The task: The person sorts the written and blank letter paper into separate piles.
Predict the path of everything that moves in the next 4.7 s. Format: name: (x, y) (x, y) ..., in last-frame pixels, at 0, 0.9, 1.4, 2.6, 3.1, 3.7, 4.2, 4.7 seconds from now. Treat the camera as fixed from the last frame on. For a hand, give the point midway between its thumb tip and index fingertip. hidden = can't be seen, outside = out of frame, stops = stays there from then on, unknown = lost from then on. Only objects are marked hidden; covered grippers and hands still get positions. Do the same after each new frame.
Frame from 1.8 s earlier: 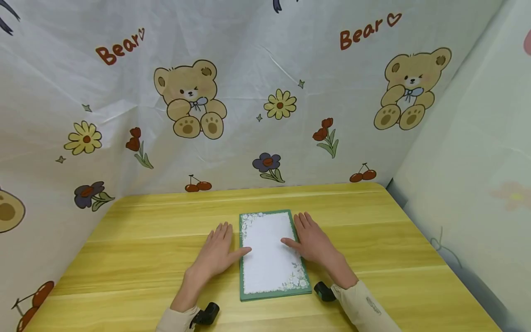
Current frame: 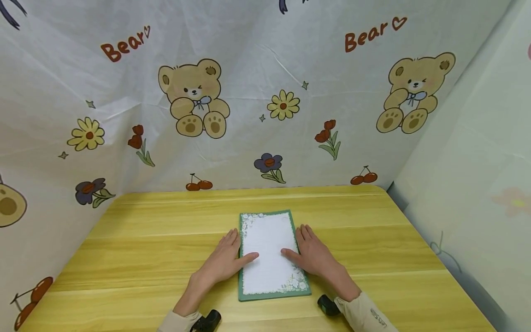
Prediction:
blank green-bordered letter paper: (270, 253) (269, 244) (264, 236) (202, 253) (199, 257) (194, 260) stops
left hand: (250, 243) (244, 233) (236, 229) (175, 245) (172, 249) (170, 250) (165, 249) (164, 248)
right hand: (294, 241) (297, 227) (295, 219) (238, 236) (233, 242) (227, 246) (225, 246) (222, 248)

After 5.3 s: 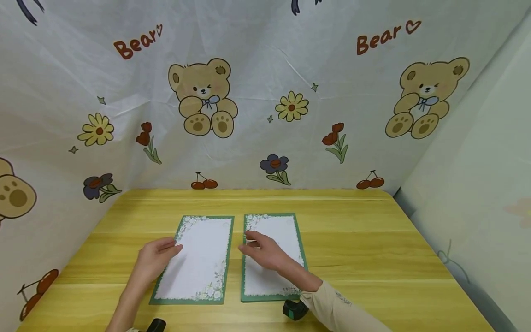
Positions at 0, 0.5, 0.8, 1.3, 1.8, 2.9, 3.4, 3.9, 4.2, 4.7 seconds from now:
left hand: (181, 244) (219, 245) (238, 249) (249, 257) (248, 255) (251, 259) (252, 258) (251, 251) stops
right hand: (245, 242) (276, 237) (291, 240) (299, 250) (300, 251) (299, 252) (298, 252) (299, 249) (299, 247) (299, 244)

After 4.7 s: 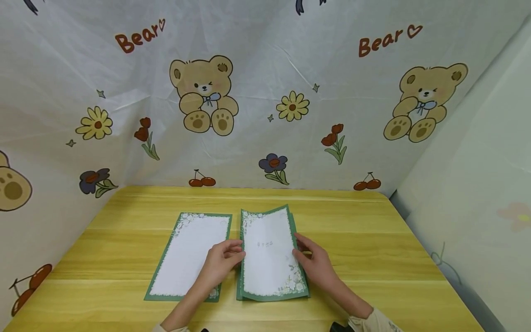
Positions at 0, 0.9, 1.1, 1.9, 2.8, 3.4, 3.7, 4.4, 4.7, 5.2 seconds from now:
written green-bordered letter paper: (270, 254) (272, 245) (274, 245) (290, 244) (335, 256) (342, 257) stops
left hand: (247, 249) (242, 246) (244, 246) (262, 243) (313, 254) (318, 255) (318, 256) (310, 252) (295, 247) (260, 243)
right hand: (297, 243) (305, 238) (307, 239) (325, 238) (370, 249) (375, 250) (376, 250) (378, 247) (364, 241) (332, 238)

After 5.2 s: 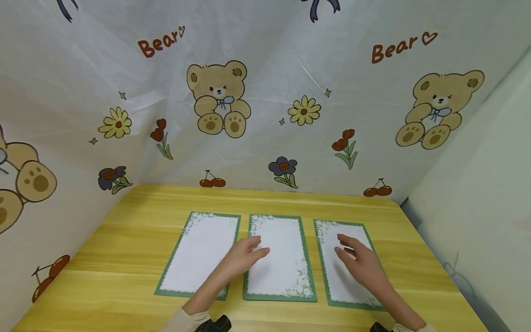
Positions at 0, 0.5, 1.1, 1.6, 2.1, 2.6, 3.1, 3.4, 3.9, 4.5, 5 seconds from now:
blank green-bordered letter paper: (278, 256) (278, 256) (278, 256) (278, 256) (278, 256) (274, 250) (273, 250) (272, 249) (272, 248) (276, 245) (275, 240)
left hand: (268, 244) (256, 243) (253, 247) (253, 252) (256, 252) (257, 251) (258, 251) (259, 250) (257, 245) (259, 243) (252, 242)
right hand: (340, 242) (317, 247) (305, 255) (304, 258) (305, 258) (305, 259) (306, 259) (307, 258) (308, 250) (314, 246) (315, 243)

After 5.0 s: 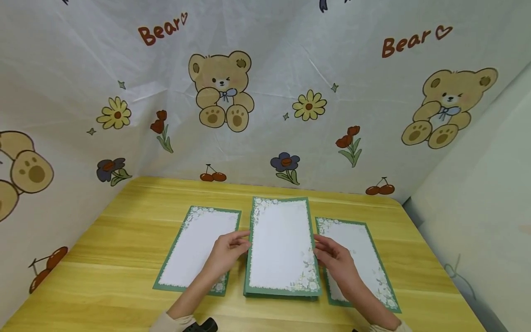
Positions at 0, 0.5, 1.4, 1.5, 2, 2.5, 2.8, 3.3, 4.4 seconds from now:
blank green-bordered letter paper: (282, 244) (277, 243) (243, 244) (240, 244) (224, 243) (215, 243) (210, 244) (204, 246) (203, 250)
left hand: (253, 239) (247, 239) (214, 241) (210, 241) (195, 240) (186, 239) (182, 240) (177, 238) (176, 242)
right hand: (317, 242) (314, 243) (280, 242) (276, 241) (260, 242) (249, 245) (244, 248) (237, 247) (234, 249)

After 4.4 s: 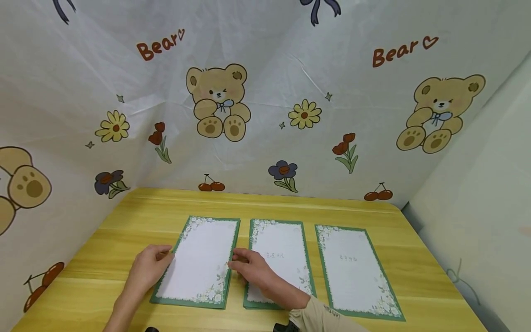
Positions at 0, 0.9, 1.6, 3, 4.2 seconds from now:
left hand: (174, 253) (184, 248) (212, 244) (250, 256) (259, 260)
right hand: (233, 258) (240, 257) (288, 240) (309, 259) (308, 265)

